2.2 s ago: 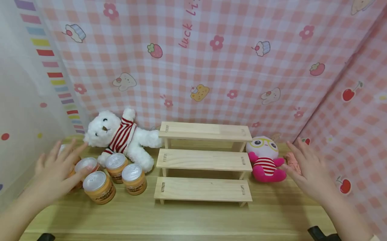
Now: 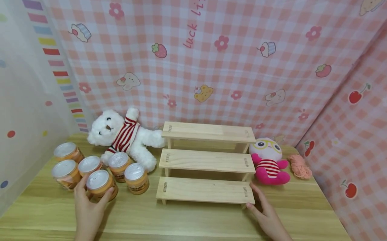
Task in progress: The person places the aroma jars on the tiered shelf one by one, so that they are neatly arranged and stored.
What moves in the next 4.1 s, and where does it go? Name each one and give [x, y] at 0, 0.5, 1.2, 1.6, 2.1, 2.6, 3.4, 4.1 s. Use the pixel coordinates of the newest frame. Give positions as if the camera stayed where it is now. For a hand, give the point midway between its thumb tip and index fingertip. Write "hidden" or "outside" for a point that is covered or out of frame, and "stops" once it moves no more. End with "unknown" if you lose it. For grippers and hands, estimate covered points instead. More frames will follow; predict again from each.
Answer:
orange aroma jar with silver lid: [102, 185] [102, 185] [102, 185] [101, 181] [108, 172] [128, 159] [173, 145] [206, 133]
left hand: [104, 179] [104, 179] [102, 180] [101, 175] [108, 165] [129, 152] [175, 138] [206, 125]

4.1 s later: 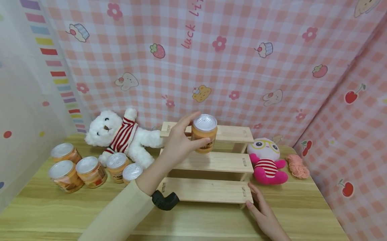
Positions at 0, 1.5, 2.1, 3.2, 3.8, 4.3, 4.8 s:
orange aroma jar with silver lid: [204, 133] [225, 121] stops
left hand: [205, 125] [225, 113] [224, 111] [183, 132] [141, 147] [109, 154] [83, 159]

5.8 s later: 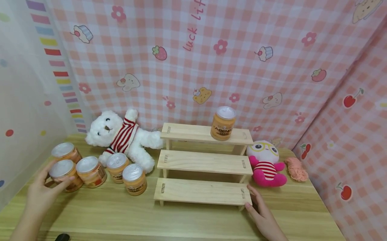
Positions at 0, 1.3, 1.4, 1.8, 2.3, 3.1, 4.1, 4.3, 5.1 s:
orange aroma jar with silver lid: [66, 176] [60, 173] [58, 172] [56, 165] [59, 158] [106, 145] [156, 133] [164, 131] [187, 122]
left hand: [70, 165] [62, 165] [61, 163] [57, 156] [60, 149] [106, 136] [157, 124] [164, 123] [187, 114]

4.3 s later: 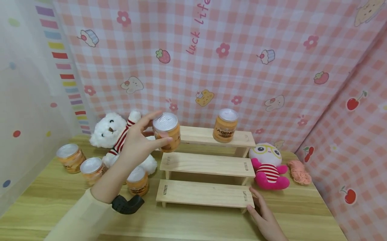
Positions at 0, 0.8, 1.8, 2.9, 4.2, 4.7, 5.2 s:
orange aroma jar with silver lid: [167, 132] [189, 124] [194, 124] stops
left hand: [167, 125] [190, 116] [195, 115] [173, 127] [95, 142] [74, 142] [71, 145]

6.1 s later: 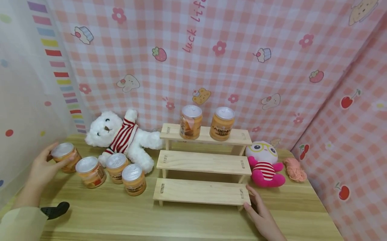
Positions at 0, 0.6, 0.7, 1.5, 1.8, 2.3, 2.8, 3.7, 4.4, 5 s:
orange aroma jar with silver lid: [67, 157] [66, 159] [66, 158] [59, 151] [54, 147] [59, 143] [86, 146] [157, 156] [195, 162] [216, 157]
left hand: [70, 148] [69, 150] [69, 151] [62, 142] [57, 138] [60, 134] [89, 137] [159, 148] [197, 154] [217, 150]

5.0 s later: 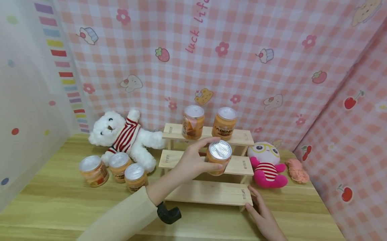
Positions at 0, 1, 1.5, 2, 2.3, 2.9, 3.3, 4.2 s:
left hand: [219, 150] [226, 147] [226, 146] [222, 146] [216, 148] [195, 155] [172, 156] [107, 160]

